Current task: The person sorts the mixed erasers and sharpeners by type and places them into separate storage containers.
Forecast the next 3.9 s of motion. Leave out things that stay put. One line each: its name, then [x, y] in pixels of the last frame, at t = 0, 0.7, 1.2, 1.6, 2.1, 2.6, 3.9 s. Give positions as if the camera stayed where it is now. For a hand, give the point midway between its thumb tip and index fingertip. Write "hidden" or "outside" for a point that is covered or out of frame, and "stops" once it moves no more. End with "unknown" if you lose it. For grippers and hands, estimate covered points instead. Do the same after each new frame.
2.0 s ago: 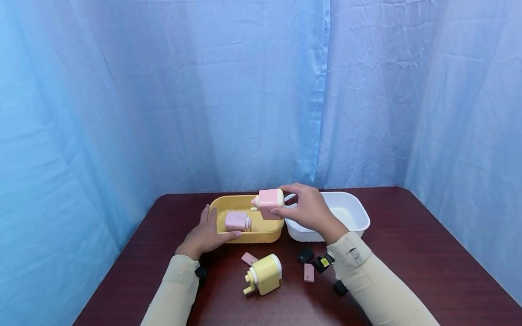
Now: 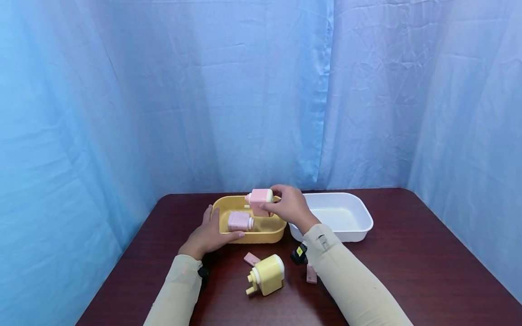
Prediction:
pink and cream pencil sharpener: hidden [256, 200] [251, 200] [250, 201] [249, 202] stops

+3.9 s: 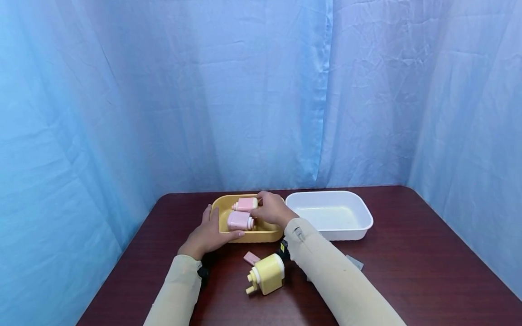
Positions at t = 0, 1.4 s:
right hand: [257, 205] [269, 205]

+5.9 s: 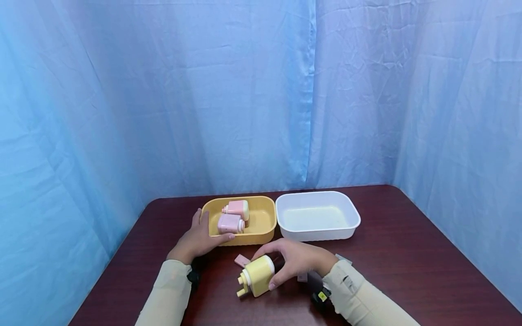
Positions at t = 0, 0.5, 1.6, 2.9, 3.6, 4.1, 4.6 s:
yellow pencil sharpener: [259, 275] [259, 275] [258, 276] [260, 274] [261, 271] [261, 269] [261, 265]
right hand: [265, 274] [265, 275] [265, 272] [267, 269] [267, 266] [267, 263] [267, 260]

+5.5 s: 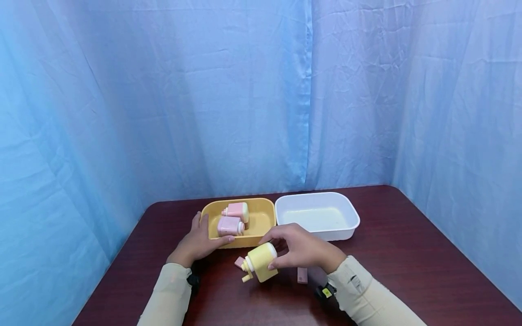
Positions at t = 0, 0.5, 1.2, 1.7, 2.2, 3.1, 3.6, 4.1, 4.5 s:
yellow pencil sharpener: [262, 261] [262, 254] [262, 247] [262, 242] [263, 237] [263, 232] [262, 227] [260, 223] hidden
right hand: [268, 256] [269, 250] [269, 244] [269, 238] [270, 235] [272, 231] [272, 227] [270, 222] unknown

